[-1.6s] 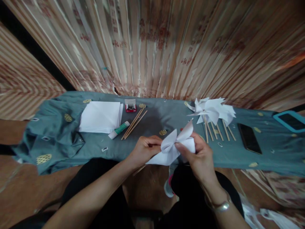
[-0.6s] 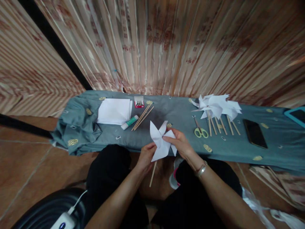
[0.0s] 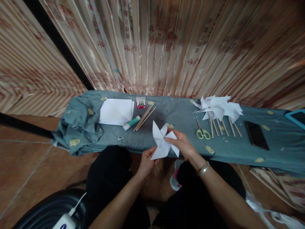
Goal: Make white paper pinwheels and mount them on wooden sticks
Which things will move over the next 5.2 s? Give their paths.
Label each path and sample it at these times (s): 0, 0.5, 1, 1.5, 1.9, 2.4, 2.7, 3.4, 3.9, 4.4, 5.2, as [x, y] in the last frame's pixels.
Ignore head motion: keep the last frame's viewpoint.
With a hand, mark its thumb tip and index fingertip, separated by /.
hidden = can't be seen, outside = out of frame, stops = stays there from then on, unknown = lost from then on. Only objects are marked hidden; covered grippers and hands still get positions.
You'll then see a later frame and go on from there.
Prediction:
white paper pinwheel on a wooden stick: [163, 141] [159, 145] stops
left hand: [162, 149]/[164, 150] [163, 157]/[163, 156] [162, 154]/[160, 158] [163, 156]/[161, 159] [163, 157]/[159, 160] [162, 155]/[159, 157] stops
right hand: [164, 139]/[165, 132] [162, 144]/[163, 135] [162, 144]/[161, 142] [162, 144]/[161, 143] [162, 144]/[162, 143] [162, 144]/[164, 143] [161, 144]/[164, 143] [161, 140]/[164, 140] [161, 141]/[162, 137] [160, 144]/[166, 139] [159, 145]/[166, 140]

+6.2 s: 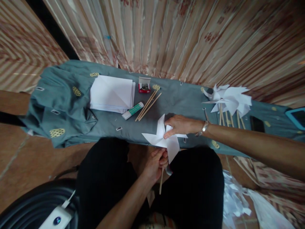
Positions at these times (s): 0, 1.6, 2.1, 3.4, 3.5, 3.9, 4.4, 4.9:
white paper pinwheel on a wooden stick: [164, 138] [166, 138] [168, 134] [170, 90] [170, 89] [171, 87] [174, 84] [183, 94]
left hand: [169, 149]/[165, 154] [172, 148]/[169, 156] [172, 147]/[169, 154] [172, 102]/[171, 106] [172, 101]/[171, 105] [173, 104]/[172, 105] [174, 110]/[171, 107] [177, 117]/[173, 114]

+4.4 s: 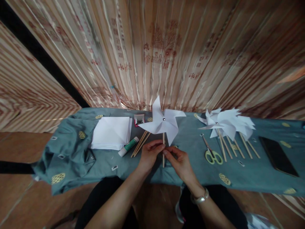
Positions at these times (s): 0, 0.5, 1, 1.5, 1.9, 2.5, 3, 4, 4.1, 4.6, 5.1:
white paper pinwheel on a wooden stick: [163, 121] [174, 128] [173, 128] [171, 127] [170, 126] [173, 129] [173, 128] [171, 126] [171, 127] [167, 123] [167, 121]
left hand: [166, 145]/[164, 142] [171, 153]/[168, 148] [168, 152]/[166, 148] [166, 151]/[165, 147] [167, 149]/[165, 146] [169, 152]/[166, 148] [167, 151]/[166, 147] [168, 152]/[166, 147] [168, 152]/[166, 147] [167, 149]/[165, 144] [166, 150]/[164, 146]
right hand: [165, 151]/[163, 154] [198, 134]/[202, 126] [194, 136]/[196, 129] [191, 137]/[190, 132] [181, 142]/[178, 135] [192, 140]/[197, 131] [187, 143]/[188, 136] [193, 139]/[191, 137] [194, 139]/[192, 137] [160, 158]/[163, 167] [172, 153]/[172, 158]

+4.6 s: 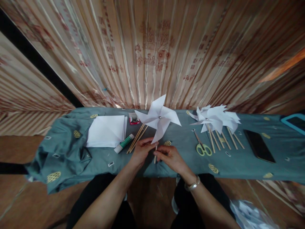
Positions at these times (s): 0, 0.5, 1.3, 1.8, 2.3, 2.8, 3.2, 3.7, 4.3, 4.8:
white paper pinwheel on a wooden stick: [160, 119] [159, 117] [171, 128] [167, 124] [166, 123] [166, 125] [168, 126] [163, 122] [162, 122] [165, 125]
left hand: [160, 143]/[158, 139] [159, 145]/[158, 141] [164, 154]/[163, 150] [163, 151]/[161, 147] [163, 151]/[162, 147] [162, 153]/[160, 149] [162, 154]/[161, 150] [160, 151]/[158, 146] [159, 150]/[159, 147] [161, 154]/[160, 150]
right hand: [153, 152]/[157, 160] [164, 146]/[165, 152] [187, 136]/[188, 130] [179, 139]/[179, 134] [167, 142]/[166, 141] [188, 132]/[188, 128] [185, 133]/[184, 127] [179, 137]/[177, 133] [169, 142]/[166, 138] [187, 134]/[188, 127]

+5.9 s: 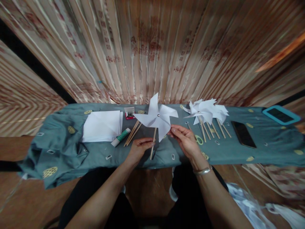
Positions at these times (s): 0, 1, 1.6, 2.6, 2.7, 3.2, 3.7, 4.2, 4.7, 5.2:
right hand: [171, 129]/[170, 127] [181, 126]/[179, 124] [172, 130]/[171, 126] [165, 134]/[162, 133] [173, 129]/[171, 129] [178, 127]/[176, 120] [173, 130]/[170, 127] [166, 135]/[163, 132] [159, 136]/[157, 138] [153, 147]/[158, 152]

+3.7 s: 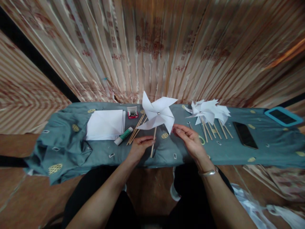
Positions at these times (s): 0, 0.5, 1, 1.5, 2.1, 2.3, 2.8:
white paper pinwheel on a wooden stick: [158, 114] [159, 115] [160, 116] [160, 114] [169, 113] [179, 110] [188, 108]
left hand: [157, 141]/[154, 137] [156, 141]/[155, 138] [159, 142]/[159, 139] [159, 141]/[158, 138] [167, 143]/[165, 136] [166, 142]/[164, 135] [162, 140]/[162, 136]
right hand: [176, 129]/[172, 126] [169, 133]/[165, 131] [162, 135]/[160, 137] [155, 145]/[160, 151] [165, 148]/[168, 155] [176, 140]/[179, 147] [188, 129]/[191, 136]

